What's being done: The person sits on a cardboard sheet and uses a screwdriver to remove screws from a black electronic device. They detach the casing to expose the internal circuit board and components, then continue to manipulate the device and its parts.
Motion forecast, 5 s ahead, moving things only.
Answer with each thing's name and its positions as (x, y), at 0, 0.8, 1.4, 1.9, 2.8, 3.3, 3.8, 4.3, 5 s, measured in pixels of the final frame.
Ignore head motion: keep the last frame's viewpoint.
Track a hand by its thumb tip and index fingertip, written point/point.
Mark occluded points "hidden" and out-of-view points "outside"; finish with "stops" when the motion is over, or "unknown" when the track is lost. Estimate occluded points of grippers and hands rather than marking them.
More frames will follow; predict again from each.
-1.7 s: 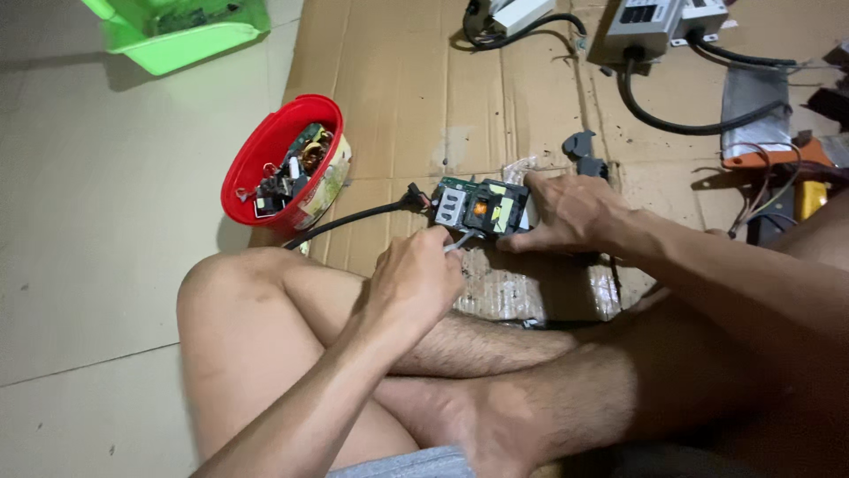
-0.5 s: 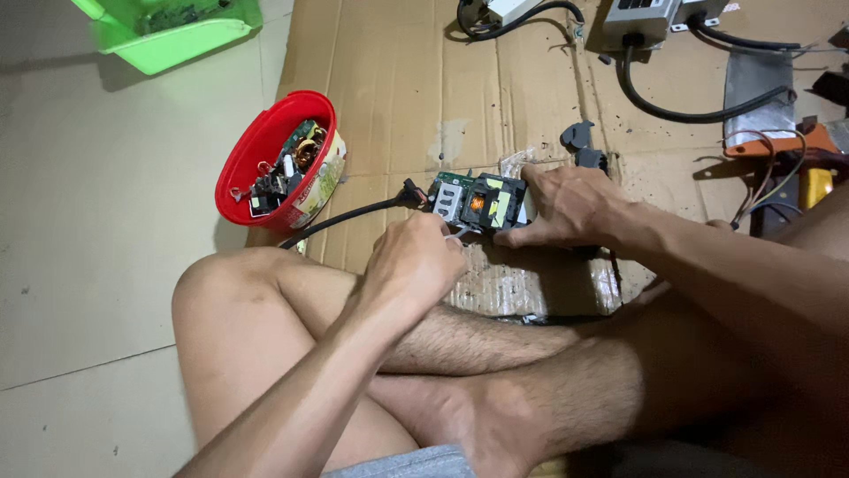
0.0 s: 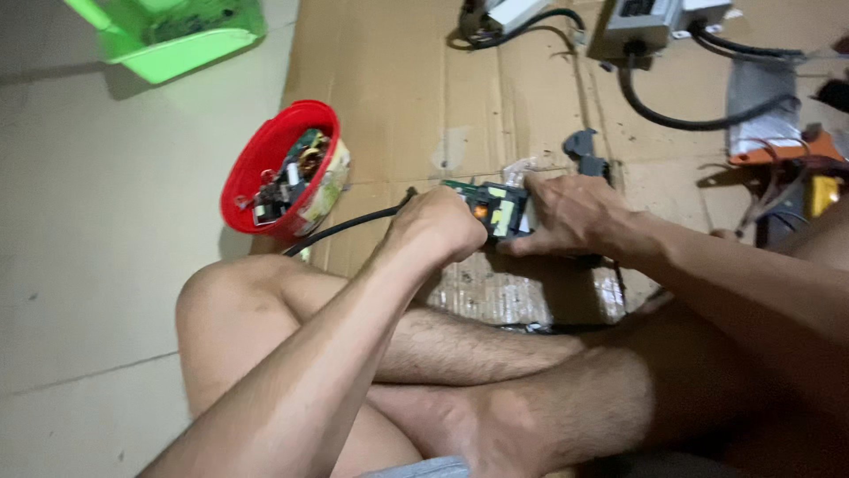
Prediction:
black power supply circuit board with cables: (512, 215) (512, 212) (512, 213) (512, 213) (511, 209) (511, 236) (510, 240) (514, 229) (513, 206)
screwdriver with yellow taped handle: hidden hidden (453, 250) (449, 249) (441, 249) (437, 255) (434, 262) (430, 269) (397, 237)
left hand: (475, 232)/(457, 232) (477, 232)/(473, 233) (467, 266)/(464, 266) (476, 213)/(471, 213) (453, 248)/(458, 250) (465, 257)/(444, 237) (439, 261)/(436, 272) (436, 269)/(440, 278) (404, 236)/(409, 251)
right hand: (503, 250)/(536, 205) (497, 252)/(537, 203) (500, 240)/(535, 206) (496, 256)/(533, 201) (490, 237)/(528, 191) (500, 279)/(529, 222) (503, 289)/(532, 223) (514, 274)/(532, 225) (488, 213)/(517, 206)

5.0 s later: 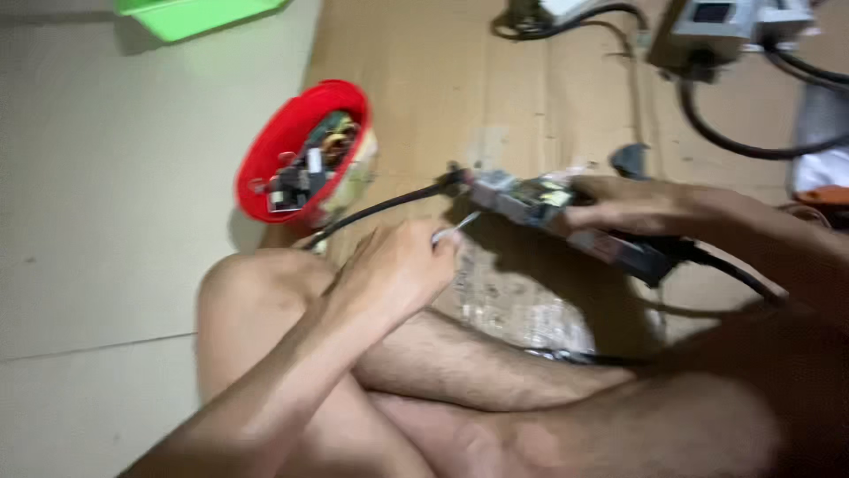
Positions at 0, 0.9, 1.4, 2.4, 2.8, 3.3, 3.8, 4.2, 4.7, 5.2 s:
black power supply circuit board with cables: (562, 215) (562, 229) (558, 226) (565, 219) (561, 211) (566, 219) (568, 229) (563, 242) (563, 231) (564, 242)
screwdriver with yellow taped handle: (439, 238) hidden hidden (479, 244) (488, 246) (500, 248) (521, 247) (509, 269) (494, 256) (512, 253)
left hand: (449, 239)/(449, 253) (506, 233)/(499, 232) (504, 250)/(496, 256) (494, 248)/(483, 265) (531, 244)/(510, 258) (515, 254)/(503, 269) (518, 263)/(505, 283) (515, 278)/(504, 303) (488, 257)/(489, 277) (504, 262)/(486, 269)
right hand: (537, 221)/(565, 214) (537, 274)/(586, 220) (532, 258)/(575, 196) (545, 254)/(574, 212) (546, 266)/(575, 209) (541, 256)/(576, 209) (541, 272)/(580, 216) (557, 281)/(569, 228) (553, 262)/(550, 207) (565, 278)/(553, 221)

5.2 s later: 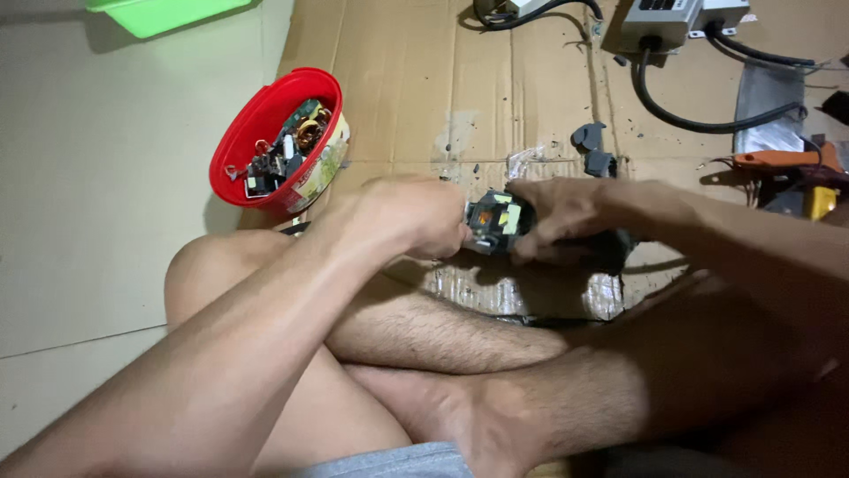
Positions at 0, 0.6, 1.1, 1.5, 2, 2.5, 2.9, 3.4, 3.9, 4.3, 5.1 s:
black power supply circuit board with cables: (517, 222) (539, 210) (533, 221) (539, 217) (535, 219) (530, 219) (539, 198) (528, 204) (504, 218) (502, 221) (503, 214)
screwdriver with yellow taped handle: (466, 231) (438, 215) (429, 200) (452, 215) (464, 203) (463, 193) (470, 191) (486, 200) hidden hidden (446, 222)
left hand: (457, 240)/(443, 249) (436, 210)/(435, 228) (427, 195)/(429, 210) (460, 215)/(458, 236) (462, 206)/(468, 226) (463, 197)/(462, 242) (461, 199)/(463, 219) (475, 207)/(479, 217) (476, 218)/(462, 211) (463, 229)/(458, 230) (447, 219)/(451, 222)
right hand: (519, 254)/(507, 204) (536, 211)/(532, 207) (522, 183)/(513, 217) (522, 174)/(506, 231) (516, 172)/(499, 227) (527, 174)/(508, 221) (533, 167)/(524, 203) (502, 201)/(520, 215) (469, 245)/(518, 222) (468, 248)/(523, 211) (470, 249)/(525, 205)

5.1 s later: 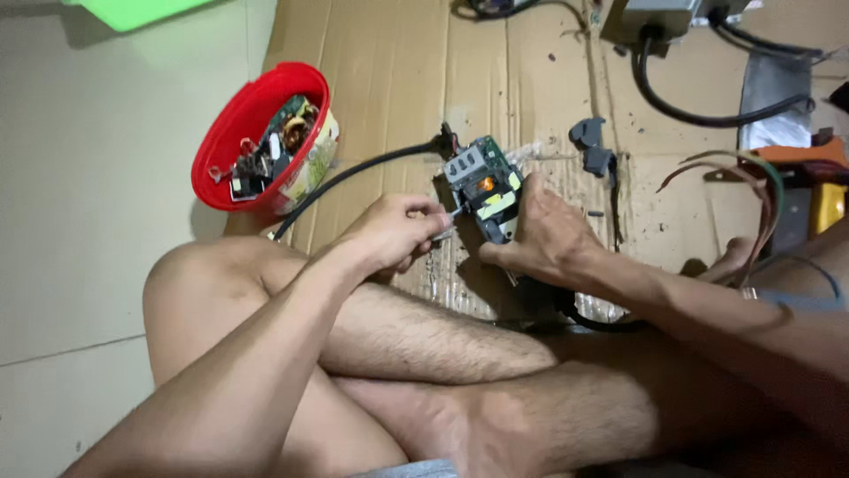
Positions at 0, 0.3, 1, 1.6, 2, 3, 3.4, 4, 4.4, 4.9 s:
black power supply circuit board with cables: (501, 215) (495, 215) (521, 164) (516, 204) (515, 201) (505, 202) (509, 203) (518, 197) stops
screwdriver with yellow taped handle: (442, 224) (435, 210) (418, 171) hidden hidden hidden (437, 146) (451, 146) (449, 137) (450, 144)
left hand: (442, 222)/(447, 223) (452, 215)/(443, 223) (426, 180)/(426, 177) (446, 187)/(419, 173) (449, 193)/(425, 191) (444, 164)/(432, 155) (444, 147)/(429, 140) (468, 35)/(466, 82) (462, 48)/(462, 94) (452, 56)/(454, 94)
right hand: (467, 252)/(524, 205) (478, 263)/(522, 201) (550, 187)/(551, 161) (523, 225)/(520, 184) (509, 235)/(513, 182) (521, 224)/(518, 189) (509, 234)/(521, 189) (490, 228)/(528, 193) (467, 176)/(496, 185) (480, 214)/(498, 185)

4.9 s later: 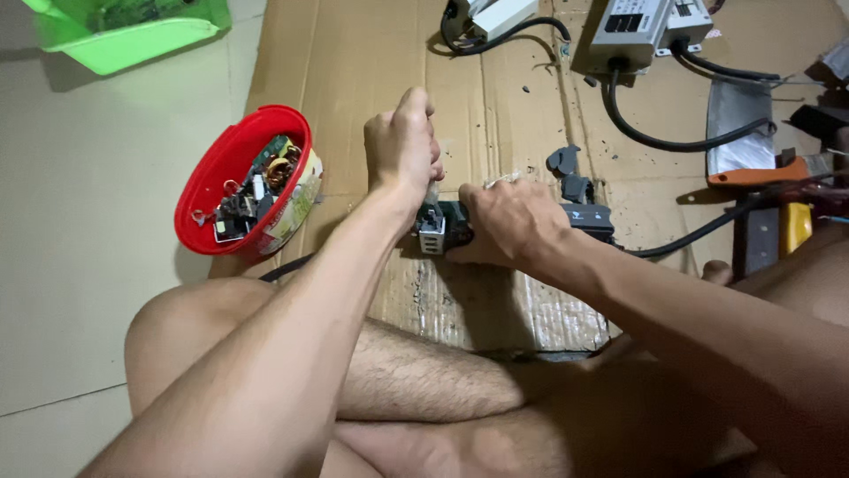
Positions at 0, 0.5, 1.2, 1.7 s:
screwdriver with yellow taped handle: (431, 186) (427, 183) (372, 129) (359, 231)
left hand: (429, 104)/(432, 140) (419, 105)/(425, 122) outside/(359, 28) (311, 169)/(338, 186)

